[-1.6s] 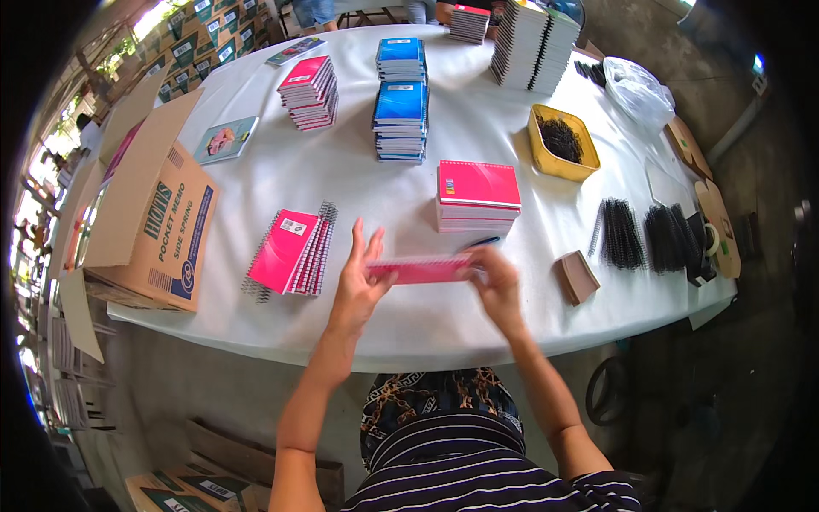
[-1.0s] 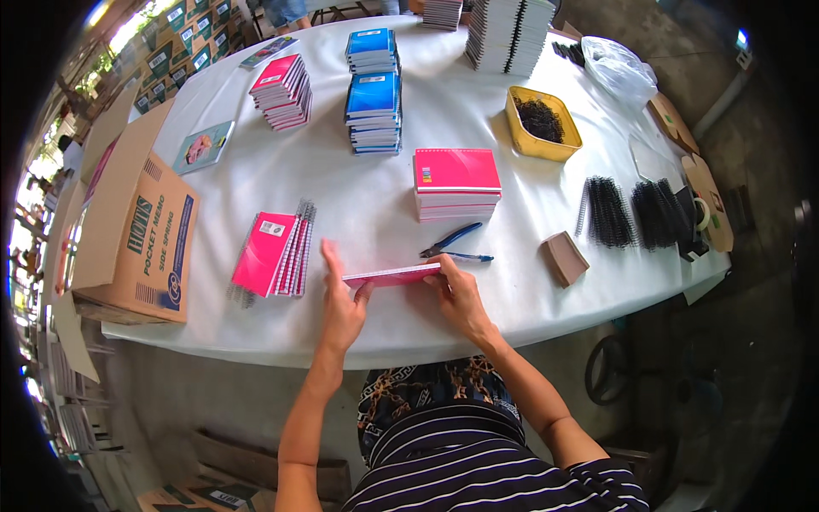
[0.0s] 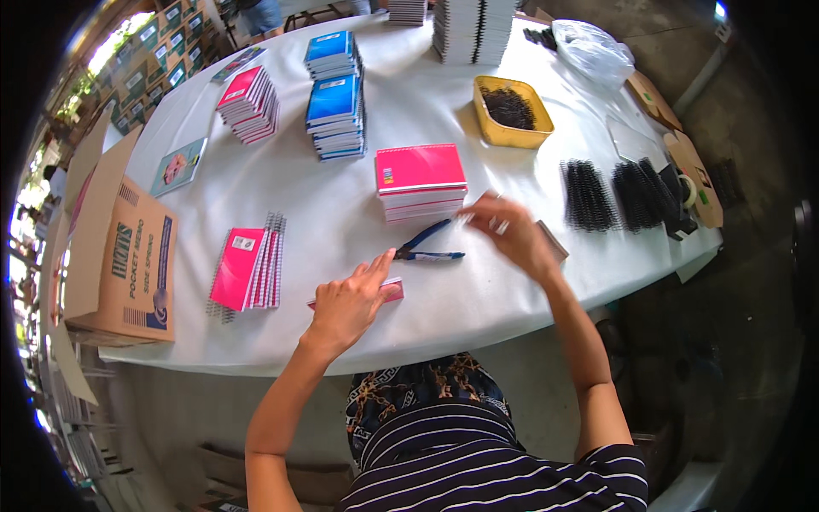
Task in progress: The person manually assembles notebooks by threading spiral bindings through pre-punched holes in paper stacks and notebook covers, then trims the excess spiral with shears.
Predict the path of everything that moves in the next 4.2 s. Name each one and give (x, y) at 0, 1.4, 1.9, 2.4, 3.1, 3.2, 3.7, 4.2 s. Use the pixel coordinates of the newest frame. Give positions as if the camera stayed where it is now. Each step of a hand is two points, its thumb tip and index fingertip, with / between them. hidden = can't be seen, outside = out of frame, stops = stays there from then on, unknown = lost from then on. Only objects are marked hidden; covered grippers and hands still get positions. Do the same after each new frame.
pink pocket notebook: (358, 296) (359, 300) (355, 309) (355, 299) (360, 280) (356, 281) (360, 277) (368, 274)
brown curved pad: (552, 242) (552, 242) (442, 272) (392, 277) (380, 261) (374, 258) (360, 259) (346, 257)
black spiral coil: hidden (435, 303) (430, 301) (428, 294) (408, 271) (396, 274) (392, 271) (373, 269)
left hand: (392, 290)/(390, 249) (399, 306)/(403, 278) (388, 314)/(382, 257) (370, 299)/(367, 249) (362, 287)/(361, 244) (358, 286)/(355, 240) (361, 280)/(302, 222) (360, 276)/(318, 225)
right hand: (475, 228)/(460, 214) (459, 269)/(443, 263) (468, 287)/(435, 268) (412, 278)/(399, 266) (398, 268)/(388, 254) (397, 261)/(382, 252) (389, 254)/(375, 252) (363, 264)/(363, 248)

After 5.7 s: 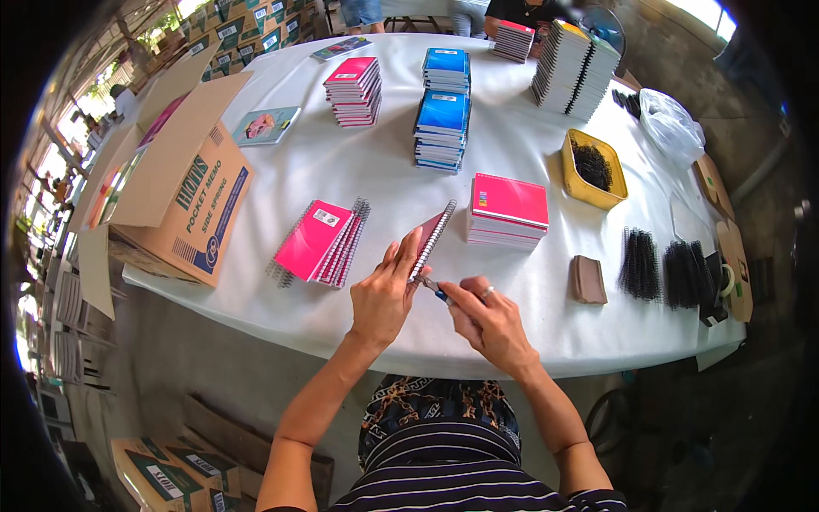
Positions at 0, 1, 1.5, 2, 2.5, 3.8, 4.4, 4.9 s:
pink pocket notebook: (427, 239) (320, 237) stops
pink pocket notebook: (509, 200) (524, 199) (440, 290) stops
blue-handled cutters: (438, 291) (512, 279) stops
black spiral coil: (434, 239) (341, 248) (341, 248) hidden hidden hidden hidden hidden
black spiral coil: hidden hidden hidden hidden (648, 254) (490, 277) (508, 278) (521, 286)
left hand: (423, 271)/(417, 227) (394, 269)/(401, 227) (430, 296)/(385, 238) (460, 296)/(471, 258) (465, 297)/(473, 258) (464, 288)/(473, 247) (477, 294)/(491, 257) (470, 301)/(492, 263)
right hand: (452, 312)/(444, 285) (547, 198)/(554, 210) (453, 299)/(461, 289) (581, 250)/(597, 232) (650, 240)/(653, 241) (491, 286)/(492, 269) (522, 362)/(527, 327) (492, 298)/(493, 285)

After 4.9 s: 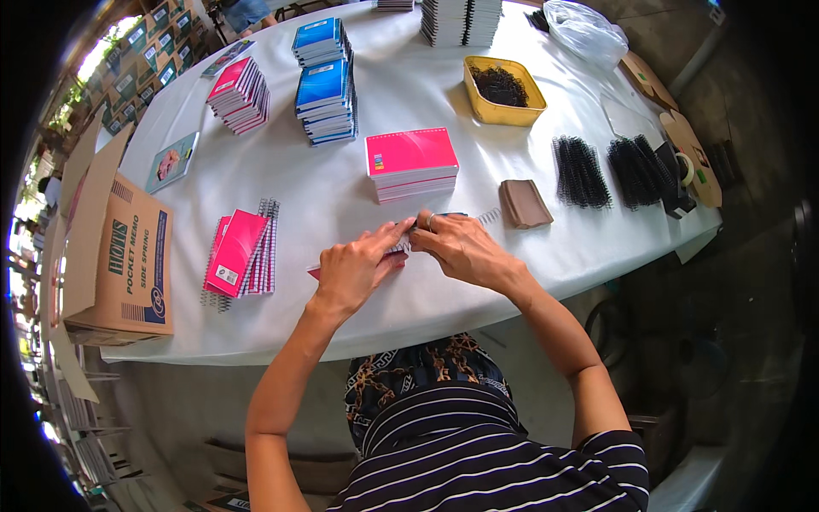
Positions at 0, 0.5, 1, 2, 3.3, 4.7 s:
pink pocket notebook: (361, 264) (361, 270) (352, 274) (355, 259) (368, 260) (342, 232)
blue-handled cutters: (442, 221) (442, 221) (442, 221) (442, 221) (442, 221) (380, 276)
brown curved pad: (525, 204) (524, 205) (405, 245) (378, 239) (504, 193) (518, 193)
black spiral coil: (448, 230) (439, 254) (430, 270) (405, 249) (376, 247) (357, 224)
left hand: (400, 263)/(408, 217) (405, 279)/(409, 234) (369, 281)/(369, 239) (365, 263)/(340, 198) (345, 267)/(355, 238) (354, 253)/(336, 221)
right hand: (421, 253)/(417, 239) (544, 230)/(517, 191) (420, 248)/(405, 246) (391, 241)/(378, 235) (508, 200)/(506, 174) (389, 288)/(376, 262)

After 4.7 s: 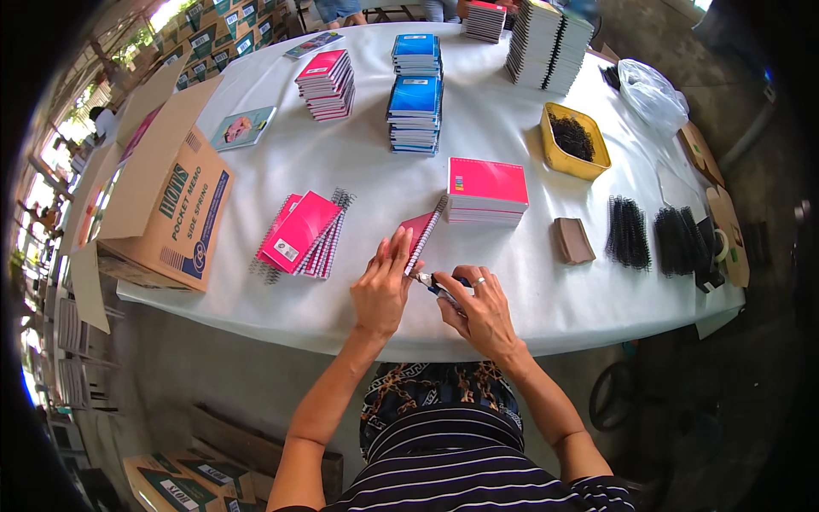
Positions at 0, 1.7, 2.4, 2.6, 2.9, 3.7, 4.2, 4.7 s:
pink pocket notebook: (415, 239) (289, 233) stops
pink pocket notebook: (488, 180) (488, 180) (438, 255) (422, 281) (419, 278) stops
blue-handled cutters: (442, 288) (477, 262) stops
black spiral coil: hidden hidden hidden hidden hidden (619, 217) (493, 263) (481, 268)
left hand: (416, 262)/(409, 228) (280, 211)/(273, 186) (414, 250)/(371, 196) (410, 283)/(366, 230) (455, 283)/(457, 235) (460, 281)/(462, 237) (451, 273)/(467, 232) (446, 272)/(468, 233)
right hand: (443, 302)/(439, 275) (383, 202)/(379, 180) (472, 252)/(479, 244) (441, 286)/(446, 275) (467, 276)/(472, 254) (620, 208)/(622, 203) (492, 268)/(485, 254) (490, 277)/(480, 262)

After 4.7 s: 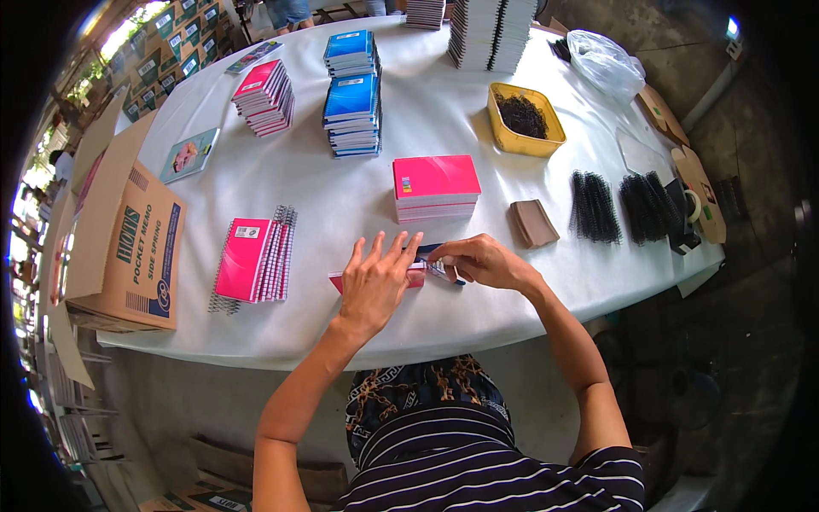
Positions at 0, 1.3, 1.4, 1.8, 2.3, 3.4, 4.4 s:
pink pocket notebook: (377, 278) (360, 298) (362, 296) (372, 299) (371, 301) (380, 288) (358, 263)
blue-handled cutters: (439, 262) (439, 262) (439, 262) (439, 262) (439, 262) (439, 262) (423, 249)
brown curved pad: (534, 223) (412, 278) (416, 270) (406, 263) (405, 271) (381, 259) (546, 212)
black spiral coil: (438, 266) (443, 290) (433, 288) (428, 275) (430, 288) (401, 285) (363, 258)
left hand: (404, 275)/(419, 232) (381, 303)/(383, 268) (378, 304)/(383, 268) (378, 295)/(379, 250) (367, 304)/(369, 265) (372, 292)/(335, 238) (352, 281)/(347, 247)
right hand: (448, 274)/(436, 260) (432, 275)/(419, 267) (432, 276)/(417, 268) (433, 264)/(418, 258) (432, 270)/(411, 268) (409, 265)/(389, 260) (435, 264)/(426, 238)

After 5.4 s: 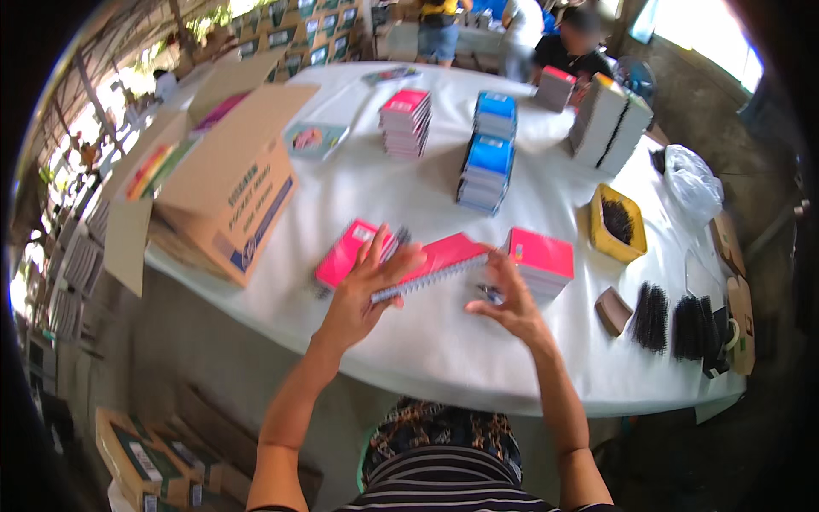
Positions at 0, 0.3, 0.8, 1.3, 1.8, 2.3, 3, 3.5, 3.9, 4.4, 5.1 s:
pink pocket notebook: (429, 262) (358, 247) (354, 253) stops
pink pocket notebook: (543, 252) (543, 252) (540, 253) (506, 311) (532, 247) stops
black spiral coil: (431, 276) (375, 258) (373, 266) (373, 266) (373, 266) (373, 266) hidden hidden hidden hidden hidden
left hand: (404, 297)/(419, 253) (356, 299)/(365, 252) (430, 309)/(446, 274) (465, 312)/(445, 260) (501, 241)/(488, 205) (453, 284)/(445, 244) (435, 267)/(428, 228) (430, 258)/(419, 220) (428, 254)/(414, 217) (423, 256)/(411, 216) (439, 288)/(438, 243)
right hand: (465, 306)/(481, 248) (433, 267)/(443, 232) (555, 244)/(565, 261) (520, 311)/(527, 306) (548, 241)/(561, 234) (577, 358)/(585, 352) (580, 359)/(579, 363) (549, 379)/(558, 374) (421, 446)/(424, 437) (431, 456)/(435, 448) (442, 454)/(451, 442)

